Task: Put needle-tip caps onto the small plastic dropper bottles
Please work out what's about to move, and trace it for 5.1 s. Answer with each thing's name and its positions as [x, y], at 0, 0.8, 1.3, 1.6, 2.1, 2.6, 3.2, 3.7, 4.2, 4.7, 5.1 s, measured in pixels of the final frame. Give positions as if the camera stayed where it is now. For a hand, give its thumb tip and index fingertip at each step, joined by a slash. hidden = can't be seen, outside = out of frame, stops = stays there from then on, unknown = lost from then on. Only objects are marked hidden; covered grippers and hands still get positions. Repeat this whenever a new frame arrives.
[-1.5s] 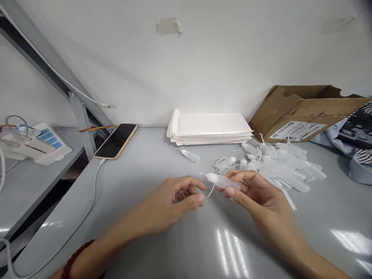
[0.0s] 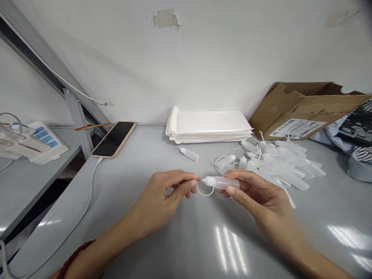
small translucent dropper bottle: [222, 183] [223, 185] [223, 186] [222, 189] [224, 183] [222, 186] [222, 187] [222, 181] [220, 185] [189, 164] [188, 165]
left hand: [194, 180]/[202, 188] [193, 181]/[200, 191] [192, 183]/[202, 189] [193, 188]/[202, 195] [194, 188]/[202, 184] [195, 188]/[201, 194] [195, 188]/[200, 195] [195, 185]/[201, 182] [196, 189]/[202, 194] [174, 164]/[178, 168] [169, 161]/[172, 154]
right hand: [227, 187]/[225, 179] [229, 190]/[226, 183] [230, 191]/[225, 185] [228, 194]/[223, 189] [230, 188]/[226, 180] [228, 188]/[223, 182] [225, 189]/[219, 183] [227, 183]/[223, 177] [225, 186]/[219, 181] [221, 182]/[217, 165] [222, 184]/[215, 171]

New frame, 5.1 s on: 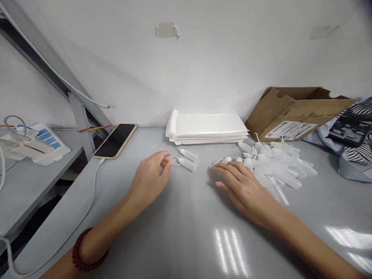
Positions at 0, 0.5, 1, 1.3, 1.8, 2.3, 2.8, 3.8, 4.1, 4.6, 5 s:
small translucent dropper bottle: [224, 162] [225, 163] [215, 170] [210, 173] [214, 195] [222, 182] [228, 178] [223, 183] [215, 194] stops
left hand: [169, 161]/[172, 155] [172, 165]/[176, 157] [189, 181]/[195, 178] [203, 185]/[208, 188] [209, 201]/[206, 217] [197, 184]/[197, 195] [201, 191]/[206, 188] [197, 180]/[197, 192] [196, 183]/[199, 191] [196, 182]/[199, 194] [196, 183]/[199, 196]
right hand: [219, 182]/[213, 171] [230, 178]/[219, 172] [225, 186]/[212, 183] [224, 200]/[207, 190] [218, 203]/[214, 189] [221, 189]/[215, 176] [226, 183]/[224, 173] [219, 188]/[219, 182] [217, 200]/[209, 191] stops

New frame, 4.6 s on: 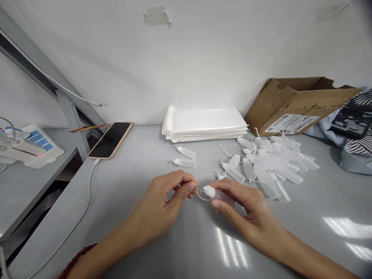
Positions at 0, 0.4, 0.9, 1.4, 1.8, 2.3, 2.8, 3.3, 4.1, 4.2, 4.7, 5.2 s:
small translucent dropper bottle: [213, 194] [214, 194] [213, 196] [213, 196] [214, 194] [213, 196] [212, 198] [188, 171] stops
small translucent dropper bottle: [223, 180] [223, 180] [223, 180] [223, 180] [223, 180] [223, 180] [223, 180] [228, 188] [220, 186] [220, 185] [222, 184] [212, 201]
left hand: [194, 182]/[197, 194] [194, 183]/[196, 196] [193, 187]/[198, 196] [194, 190]/[199, 198] [194, 187]/[197, 192] [195, 189]/[197, 198] [195, 192]/[197, 201] [173, 169]/[174, 175] [197, 186]/[197, 196] [201, 194]/[200, 203] [194, 187]/[194, 200] [194, 190]/[202, 199]
right hand: [215, 201]/[208, 191] [215, 202]/[208, 193] [216, 202]/[207, 191] [215, 205]/[206, 193] [216, 201]/[208, 189] [215, 204]/[206, 192] [213, 206]/[204, 195] [227, 177]/[228, 174] [216, 190]/[221, 186] [217, 189]/[221, 185] [218, 189]/[221, 183] [214, 209]/[208, 199]

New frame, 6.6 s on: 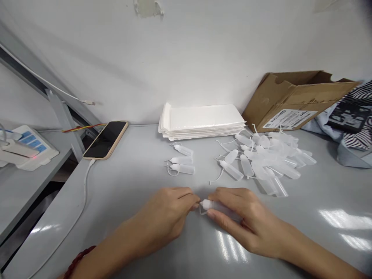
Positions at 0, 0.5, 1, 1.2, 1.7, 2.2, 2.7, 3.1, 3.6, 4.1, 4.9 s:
small translucent dropper bottle: [214, 206] [222, 201] [220, 204] [220, 204] [223, 202] [214, 199] [186, 173] stops
small translucent dropper bottle: [232, 170] [232, 170] [232, 170] [232, 170] [232, 170] [232, 170] [232, 170] [227, 172] [221, 174] stops
left hand: [187, 203]/[197, 214] [194, 196]/[200, 197] [193, 200]/[201, 206] [194, 202]/[203, 206] [194, 199]/[201, 197] [192, 196]/[195, 204] [172, 174]/[171, 185] [172, 169]/[173, 172] [205, 209]/[207, 204] [199, 202]/[200, 210] [191, 188]/[193, 199]
right hand: [211, 211]/[207, 213] [217, 204]/[211, 203] [213, 206]/[208, 209] [212, 206]/[207, 211] [212, 201]/[206, 204] [209, 200]/[206, 199] [227, 170]/[230, 168] [226, 175]/[226, 169] [222, 178]/[223, 170] [220, 180]/[226, 171] [223, 178]/[221, 171]

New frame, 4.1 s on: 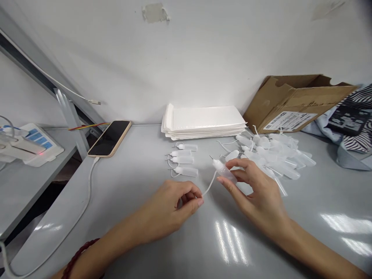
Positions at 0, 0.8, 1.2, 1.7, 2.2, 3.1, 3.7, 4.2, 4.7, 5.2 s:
small translucent dropper bottle: [224, 172] [224, 172] [216, 181] [216, 181] [215, 185] [220, 181] [218, 186] [217, 187] [200, 179] [189, 174]
left hand: [200, 199]/[201, 207] [193, 185]/[194, 197] [189, 183]/[192, 184] [189, 184]/[194, 181] [179, 190]/[192, 190] [192, 187]/[198, 181] [191, 190]/[199, 196] [193, 191]/[199, 196] unknown
right hand: [222, 178]/[227, 170] [224, 177]/[223, 169] [223, 183]/[212, 177] [223, 186]/[213, 179] [223, 189]/[210, 181] [225, 186]/[215, 179] [224, 189]/[213, 184] [225, 190]/[211, 185] [217, 185]/[212, 176] [236, 171]/[225, 162]

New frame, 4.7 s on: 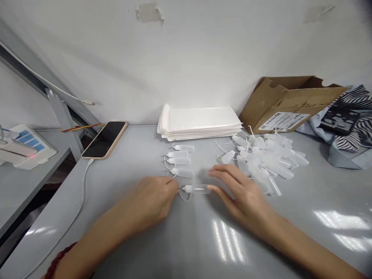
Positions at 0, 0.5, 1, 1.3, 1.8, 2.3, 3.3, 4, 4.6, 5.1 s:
small translucent dropper bottle: [195, 181] [185, 175] stops
small translucent dropper bottle: [228, 157] [229, 156] [222, 156] [207, 170] [202, 181] [213, 185] [207, 193] [207, 193] [206, 195] [203, 199]
right hand: [212, 186]/[208, 177] [232, 171]/[221, 162] [223, 176]/[215, 173] [216, 196]/[206, 195] [211, 207]/[204, 202] [214, 191]/[210, 179] [214, 198]/[202, 187] [216, 197]/[203, 187] [220, 198]/[203, 190] [216, 202]/[200, 194]

